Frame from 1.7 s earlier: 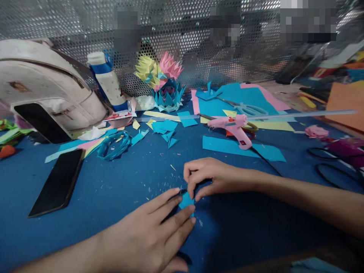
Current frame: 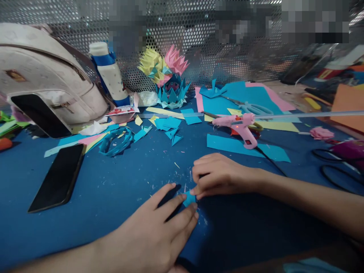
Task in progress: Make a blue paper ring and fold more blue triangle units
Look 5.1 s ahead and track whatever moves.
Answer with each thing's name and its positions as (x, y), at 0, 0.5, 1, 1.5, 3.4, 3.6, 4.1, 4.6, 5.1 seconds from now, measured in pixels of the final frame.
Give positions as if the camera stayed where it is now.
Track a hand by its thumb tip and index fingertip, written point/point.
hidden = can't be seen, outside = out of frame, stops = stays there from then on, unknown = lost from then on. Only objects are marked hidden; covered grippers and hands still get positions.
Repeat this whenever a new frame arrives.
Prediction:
blue folded paper triangle: (190, 200) (190, 202) (191, 204) (192, 204) (188, 201) (188, 200) (191, 204) (184, 190) (157, 147)
left hand: (199, 268)/(201, 218) (197, 257)/(203, 226) (192, 253)/(204, 239) (191, 238)/(193, 209) (194, 260)/(200, 233) (194, 260)/(200, 233) (188, 220)/(196, 210) (186, 198)/(185, 192) (155, 147)/(156, 149)
right hand: (199, 200)/(195, 195) (199, 196)/(195, 194) (200, 194)/(194, 192) (201, 192)/(196, 191) (202, 223)/(205, 206) (204, 216)/(196, 205) (198, 201)/(193, 196) (197, 193)/(195, 191) (198, 189)/(195, 190)

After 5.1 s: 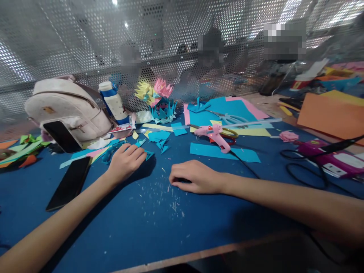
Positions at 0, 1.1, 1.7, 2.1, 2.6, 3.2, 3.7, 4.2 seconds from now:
small blue paper square: hidden hidden (153, 134) (149, 134) (141, 140) (172, 187) stops
left hand: (143, 154)/(145, 156) (136, 149)/(135, 142) (155, 135)/(152, 129) (148, 130)/(145, 125) (148, 130)/(145, 127) (164, 182)/(173, 179) (165, 186)/(178, 184) (165, 185)/(178, 183)
right hand: (174, 184)/(174, 186) (172, 187)/(176, 187) (174, 188)/(176, 187) (174, 187)/(176, 187) (173, 187)/(175, 187) (168, 182)/(179, 185) stops

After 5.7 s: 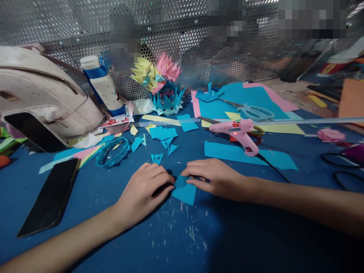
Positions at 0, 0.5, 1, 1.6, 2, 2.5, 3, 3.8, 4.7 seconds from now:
small blue paper square: (184, 190) (184, 190) (183, 196) (183, 195) (183, 195) (183, 195) (183, 195) (182, 194) (177, 192)
left hand: (174, 184)/(175, 186) (174, 185)/(174, 185) (173, 184)/(174, 188) (172, 198)/(182, 195) (172, 198)/(182, 197) (173, 199)/(183, 199) (174, 199)/(183, 199) (178, 201)/(187, 201) (179, 227)/(187, 207)
right hand: (185, 181)/(181, 181) (187, 184)/(186, 181) (192, 185)/(190, 191) (190, 198)/(190, 197) (190, 196)/(191, 198) (191, 197)/(192, 199) (192, 198)/(192, 199) (191, 197)/(192, 199) (191, 196)/(183, 195)

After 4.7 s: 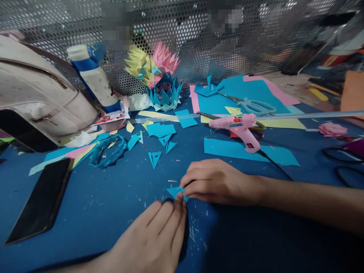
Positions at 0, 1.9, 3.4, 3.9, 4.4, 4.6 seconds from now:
small blue paper square: (176, 193) (183, 196) (183, 193) (183, 194) (182, 205) (191, 212)
left hand: (179, 230)/(187, 208) (186, 223)/(188, 208) (180, 187)/(179, 170) (174, 180)/(176, 167) (175, 188)/(181, 176) (178, 209)/(187, 208)
right hand: (191, 196)/(183, 195) (201, 189)/(203, 195) (192, 189)/(200, 193) (193, 194)/(189, 185) (195, 212)/(185, 204) (196, 210)/(191, 209)

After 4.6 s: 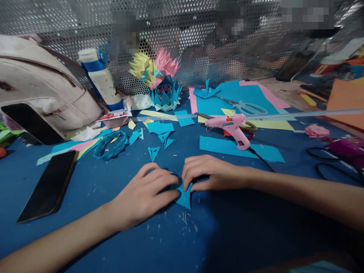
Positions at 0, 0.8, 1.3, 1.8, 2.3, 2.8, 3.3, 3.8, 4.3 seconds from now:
left hand: (173, 192)/(181, 194) (173, 210)/(191, 203) (172, 210)/(189, 202) (173, 210)/(190, 203) (173, 210)/(189, 203) (173, 210)/(189, 204) (170, 213)/(190, 212) (170, 215)/(189, 207) (171, 213)/(188, 205)
right hand: (188, 194)/(184, 194) (183, 190)/(185, 189) (180, 188)/(182, 187) stops

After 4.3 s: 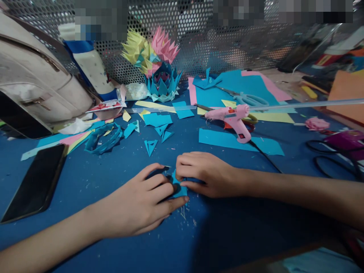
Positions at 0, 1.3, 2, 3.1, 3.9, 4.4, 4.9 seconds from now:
left hand: (170, 209)/(187, 200) (167, 213)/(188, 206) (170, 212)/(187, 203) (167, 212)/(187, 207) (165, 216)/(189, 207) stops
right hand: (180, 184)/(184, 183) (180, 184)/(184, 184) (179, 184)/(184, 184) (181, 179)/(181, 177) (194, 206)/(189, 198) (194, 194)/(197, 189) (191, 181)/(209, 179)

